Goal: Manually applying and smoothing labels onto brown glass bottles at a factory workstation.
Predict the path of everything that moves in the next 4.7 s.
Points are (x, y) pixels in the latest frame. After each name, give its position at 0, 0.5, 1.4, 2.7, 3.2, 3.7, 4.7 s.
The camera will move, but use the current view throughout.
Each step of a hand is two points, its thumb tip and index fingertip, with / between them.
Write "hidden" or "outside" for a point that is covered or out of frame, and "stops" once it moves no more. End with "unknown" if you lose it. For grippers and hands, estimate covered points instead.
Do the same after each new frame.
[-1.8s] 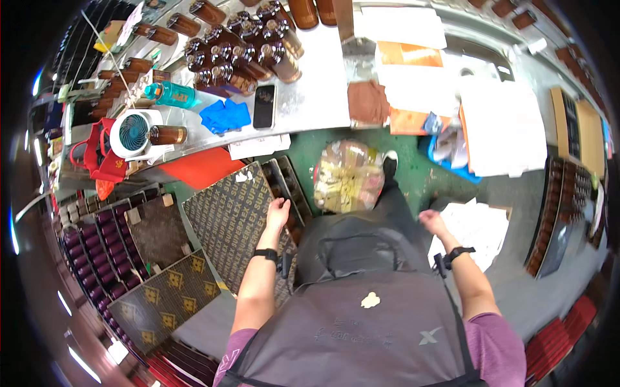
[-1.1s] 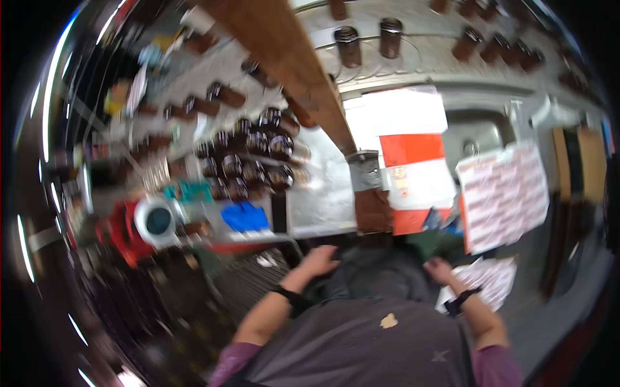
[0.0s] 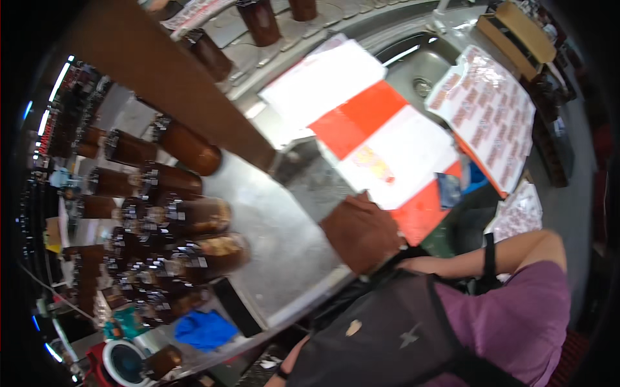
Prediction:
blue plastic scraper: (449, 190) (441, 179) (489, 128) hidden (401, 210) (382, 192) (433, 132)
brown glass bottle: hidden hidden hidden (519, 247) (356, 238) (341, 212) (331, 211)
gold Chinese-character label: (373, 164) (373, 164) (373, 164) (373, 164) hidden hidden (395, 138)
left hand: (307, 303)/(308, 283) (324, 318)/(328, 311) (349, 269)/(350, 251) (453, 370)/(420, 219) (346, 227)/(308, 197) (326, 188)/(312, 173) (347, 223)/(290, 199)
right hand: (413, 265)/(399, 263) (452, 181)/(458, 165) (492, 120)/(480, 107) unknown

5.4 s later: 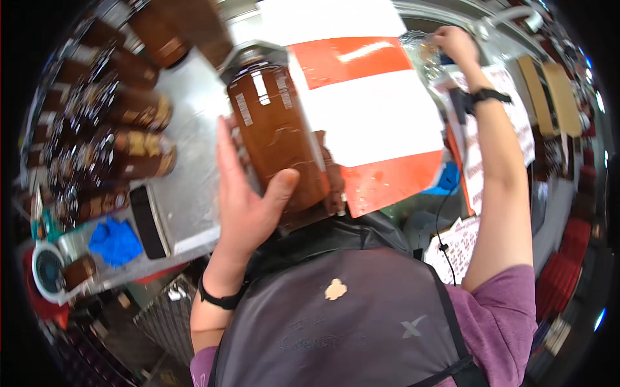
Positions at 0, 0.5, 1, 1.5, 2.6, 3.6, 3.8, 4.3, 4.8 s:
blue plastic scraper: (437, 120) (455, 124) (356, 104) (345, 99) (347, 145) (338, 124) stops
gold Chinese-character label: (424, 58) (352, 124) (296, 124) stops
left hand: (289, 169)/(222, 121) (299, 161)/(240, 109) (304, 140)/(242, 91) (300, 137)/(247, 90) (283, 112)/(247, 81) (268, 85)/(253, 70) stops
right hand: (433, 39)/(437, 38) (388, 61)/(384, 61) (289, 80)/(293, 77) (279, 78)/(285, 78) (292, 115)/(296, 67) (282, 83)/(285, 63) (283, 86)/(286, 66) (283, 83)/(285, 66) (284, 80)/(283, 64)

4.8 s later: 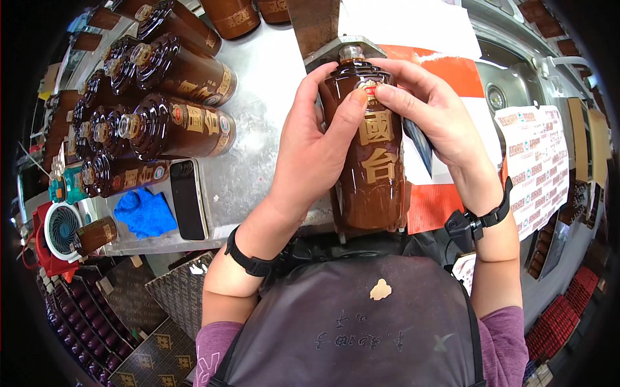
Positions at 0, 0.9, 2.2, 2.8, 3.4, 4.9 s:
blue plastic scraper: (418, 143) (408, 52) (426, 197) (435, 182) (440, 120) (435, 141)
gold Chinese-character label: (376, 137) (377, 135) (373, 125) (373, 130) (375, 132) (374, 124)
left hand: (361, 96)/(341, 69) (365, 101)/(340, 70) (379, 161)/(351, 107) (375, 155)/(345, 105) (364, 121)/(351, 91) (384, 220)/(320, 115)
right hand: (377, 91)/(369, 68) (399, 55)/(391, 32) (386, 165)/(390, 121) (394, 146)/(390, 107) (419, 73)/(403, 67) (429, 143)/(427, 125)

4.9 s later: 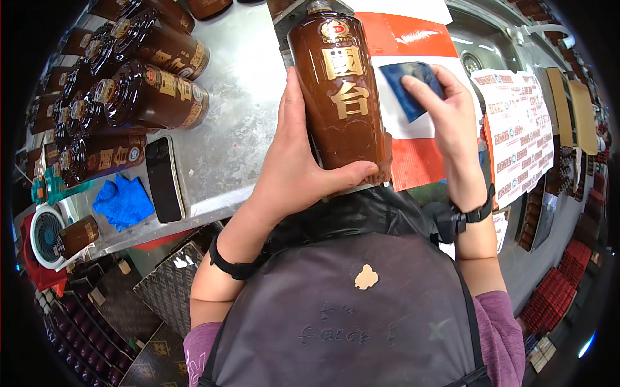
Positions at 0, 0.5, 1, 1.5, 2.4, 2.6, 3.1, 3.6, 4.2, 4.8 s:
blue plastic scraper: (409, 87) (374, 118) (427, 93) (404, 97) (355, 156) (364, 59) (361, 24) (396, 2) (389, 5) (355, 153)
gold Chinese-character label: (345, 73) (354, 66) (353, 70) (341, 74) (355, 74) (359, 77) (363, 77) (355, 84) (355, 77) (348, 72)
left hand: (366, 171)/(291, 70) (376, 170)/(292, 69) (351, 106)/(294, 58) (344, 98)/(309, 52) (374, 173)/(292, 71) (371, 168)/(293, 66) (374, 171)/(292, 66) stops
right hand: (403, 87)/(399, 74) (394, 129)/(379, 110) (426, 90)/(426, 60) (403, 94)/(402, 68) (376, 160)/(354, 139) (366, 53)/(358, 35) (366, 35)/(359, 18) (383, 20)/(378, 2) (383, 29)/(372, 11) (378, 147)/(362, 128)

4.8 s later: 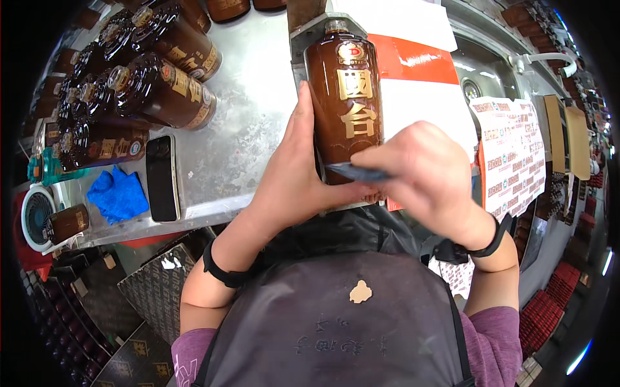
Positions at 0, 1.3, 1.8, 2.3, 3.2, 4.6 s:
blue plastic scraper: (358, 172) hidden (322, 73) (531, 137) (538, 199) (419, 214)
brown glass bottle: (345, 102) (330, 158) (336, 132) (333, 107) (347, 111) (347, 111)
gold Chinese-character label: (356, 93) hidden (341, 119) (337, 90) (355, 90) (355, 90)
gold strip label with green emblem: hidden hidden hidden hidden (512, 204) (362, 164)
left hand: (370, 192)/(306, 84) (342, 191)/(307, 103) (323, 178)/(289, 92) (304, 166)/(276, 90) (203, 140)/(214, 112) (324, 181)/(322, 174)
right hand: (380, 167)/(368, 149) (336, 100)/(336, 97) (337, 70)/(328, 55) (534, 142)/(534, 116) (539, 185)/(538, 191) (403, 168)/(413, 162)

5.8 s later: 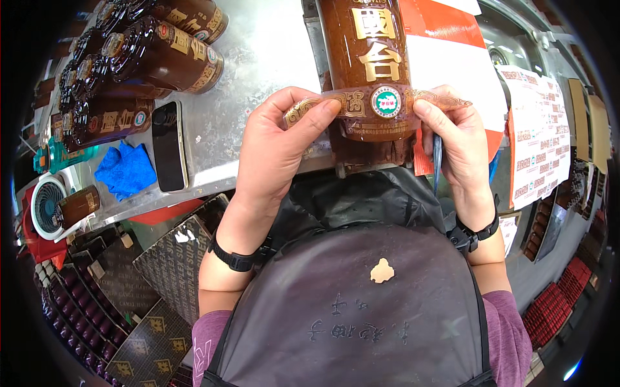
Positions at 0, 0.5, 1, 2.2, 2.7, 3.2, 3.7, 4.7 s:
blue plastic scraper: (437, 160) (436, 159) (444, 146) (434, 143) (433, 143) (431, 145) (430, 144) (456, 83)
left hand: (331, 105)/(330, 104) (336, 106)/(332, 102) (333, 93)/(308, 56) (352, 95)/(337, 54) (354, 95)/(337, 55) (363, 97)/(340, 58) (360, 97)/(339, 58) (388, 116)/(352, 62)
right hand: (420, 109)/(415, 98) (419, 109)/(415, 99) (423, 92)/(415, 62) (407, 94)/(393, 69) (406, 92)/(395, 70) (405, 93)/(391, 70) (404, 92)/(390, 71) (472, 53)/(444, 41)

